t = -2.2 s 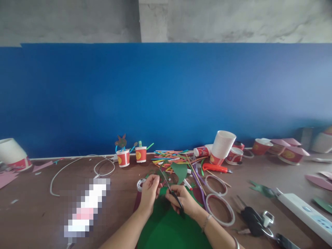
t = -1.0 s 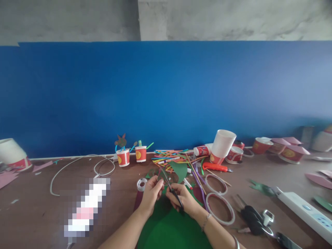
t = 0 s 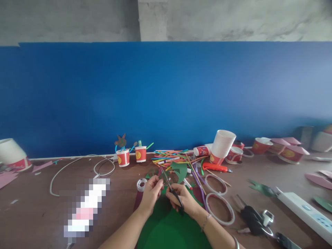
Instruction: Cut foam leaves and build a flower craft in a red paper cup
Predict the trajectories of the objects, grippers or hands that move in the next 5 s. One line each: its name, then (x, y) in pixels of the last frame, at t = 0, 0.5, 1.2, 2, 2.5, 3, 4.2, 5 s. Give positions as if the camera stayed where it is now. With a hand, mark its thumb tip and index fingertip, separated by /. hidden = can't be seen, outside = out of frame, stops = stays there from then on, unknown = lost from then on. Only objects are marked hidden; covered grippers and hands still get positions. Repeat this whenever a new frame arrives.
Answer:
right hand: (164, 195)/(167, 197) (165, 195)/(168, 198) (165, 196)/(168, 198) (164, 197)/(168, 198) (164, 195)/(167, 197) (165, 195)/(166, 180) stops

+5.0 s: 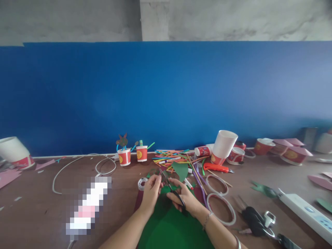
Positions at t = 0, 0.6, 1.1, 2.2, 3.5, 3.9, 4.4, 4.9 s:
black-handled scissors: (173, 190) (173, 190) (172, 191) (172, 191) (172, 191) (172, 190) (181, 184) (173, 189)
small green foam leaf piece: (162, 176) (163, 177) (162, 177) (163, 178) (162, 178) (162, 178) (169, 182) (165, 177)
left hand: (161, 176)/(161, 186) (164, 178)/(163, 187) (161, 177)/(160, 187) (161, 177)/(161, 186) (161, 177)/(161, 185) (160, 176)/(160, 183) (170, 184)/(171, 187) (163, 177)/(162, 180)
right hand: (166, 194)/(167, 181) (166, 194)/(166, 181) (166, 194)/(167, 179) (166, 194)/(166, 179) (166, 195)/(166, 181) (166, 192)/(166, 182) (173, 183)/(174, 175) (166, 193)/(167, 190)

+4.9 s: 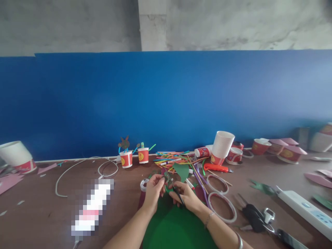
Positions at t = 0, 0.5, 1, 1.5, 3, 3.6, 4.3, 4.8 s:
black-handled scissors: (175, 189) (175, 190) (174, 191) (176, 188) (180, 177) (181, 176) (181, 176) (187, 180)
left hand: (165, 178)/(164, 180) (165, 178)/(164, 185) (166, 178)/(165, 185) (166, 178)/(167, 186) (165, 187)/(166, 175) (170, 190)/(173, 180) (171, 186)/(170, 175) (173, 187)/(175, 186)
right hand: (168, 193)/(169, 190) (168, 194)/(168, 196) (168, 195)/(169, 196) (170, 189)/(169, 190) (177, 182)/(177, 177) (186, 186)/(181, 176) (182, 182)/(179, 176) (179, 178)/(182, 173)

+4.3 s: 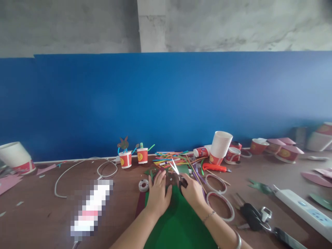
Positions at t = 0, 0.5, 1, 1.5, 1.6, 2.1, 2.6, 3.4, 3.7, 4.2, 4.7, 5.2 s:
black-handled scissors: (179, 176) (186, 180) (176, 186) (174, 188) stops
left hand: (170, 186)/(169, 175) (172, 187)/(174, 186) (162, 177)/(162, 181) (164, 178)/(163, 183) (164, 178)/(164, 183) (165, 179)/(166, 184) (167, 181)/(166, 187) (167, 181)/(165, 187) (166, 180)/(164, 186) (165, 179)/(165, 185) (166, 180)/(164, 187) (164, 178)/(164, 185)
right hand: (180, 182)/(178, 176) (178, 178)/(180, 173) (169, 188)/(168, 184) (167, 192)/(166, 191) (167, 192)/(166, 192) (167, 192)/(167, 192) (167, 192)/(169, 193) (167, 192)/(170, 194) stops

